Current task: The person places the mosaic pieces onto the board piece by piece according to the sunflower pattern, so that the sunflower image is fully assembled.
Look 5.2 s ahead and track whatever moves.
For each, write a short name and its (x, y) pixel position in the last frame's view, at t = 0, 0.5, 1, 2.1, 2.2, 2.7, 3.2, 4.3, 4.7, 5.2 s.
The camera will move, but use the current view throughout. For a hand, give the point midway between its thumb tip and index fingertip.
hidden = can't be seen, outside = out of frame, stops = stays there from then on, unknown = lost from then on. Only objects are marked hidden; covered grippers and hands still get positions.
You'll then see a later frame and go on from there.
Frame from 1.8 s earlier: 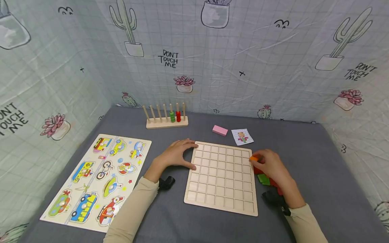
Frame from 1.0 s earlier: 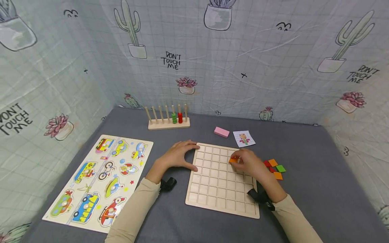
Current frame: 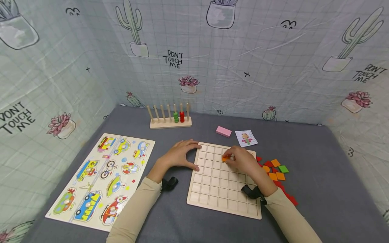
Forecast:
red triangle tile: (260, 159) (260, 159) (260, 159) (260, 159) (260, 159) (259, 157) (260, 157) (251, 157) (241, 159) (233, 160)
right hand: (223, 160) (228, 159) (244, 159) (257, 159) (257, 159) (257, 158) (259, 159) (252, 158) (241, 160) (233, 160)

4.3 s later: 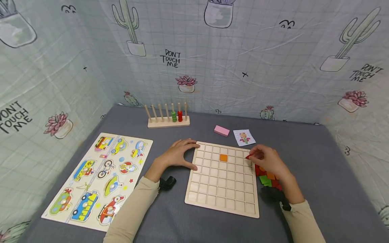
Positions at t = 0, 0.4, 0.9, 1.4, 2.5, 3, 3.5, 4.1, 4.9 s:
red triangle tile: (249, 157) (239, 159) (231, 159) stops
right hand: (250, 157) (238, 159) (230, 159) (229, 160) (237, 160) (251, 160) (255, 164) stops

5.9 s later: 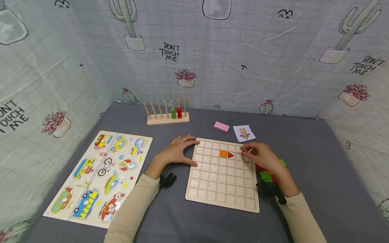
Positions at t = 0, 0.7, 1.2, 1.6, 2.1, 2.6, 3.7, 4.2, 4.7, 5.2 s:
red triangle tile: (245, 151) (219, 152) stops
right hand: (241, 153) (219, 152) (214, 153) (215, 152) (215, 154) (221, 151) (248, 160) (259, 162) stops

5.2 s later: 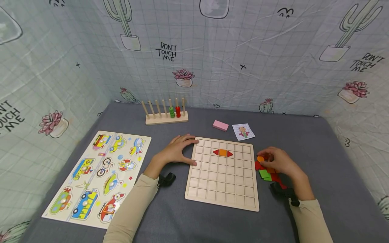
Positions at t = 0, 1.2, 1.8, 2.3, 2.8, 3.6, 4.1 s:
orange round tile: (261, 159) (244, 162) (228, 163) (224, 161) stops
right hand: (258, 160) (242, 164) (226, 166) (222, 164) (221, 163) (232, 163) (251, 160)

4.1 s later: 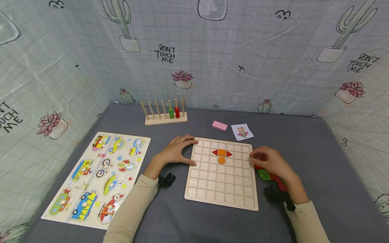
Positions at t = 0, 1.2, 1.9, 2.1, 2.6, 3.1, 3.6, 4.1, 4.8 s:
orange square tile: hidden (272, 155) (273, 155) (270, 155) (257, 157) (243, 162) (235, 163) (232, 162) (230, 161)
right hand: (250, 160) (270, 158) (271, 157) (268, 157) (256, 160) (241, 164) (235, 165) (231, 164) (232, 164)

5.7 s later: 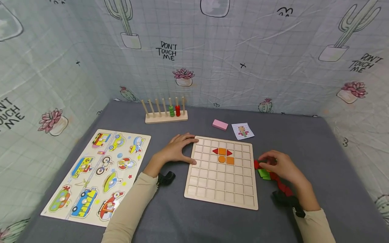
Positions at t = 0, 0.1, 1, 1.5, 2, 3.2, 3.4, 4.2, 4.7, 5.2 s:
orange square tile: hidden hidden (270, 167) (270, 167) (257, 165) (216, 157) stops
right hand: (259, 164) (262, 165) (267, 169) (268, 166) (255, 163) (215, 154) (213, 155) (213, 159) (214, 160) (221, 159)

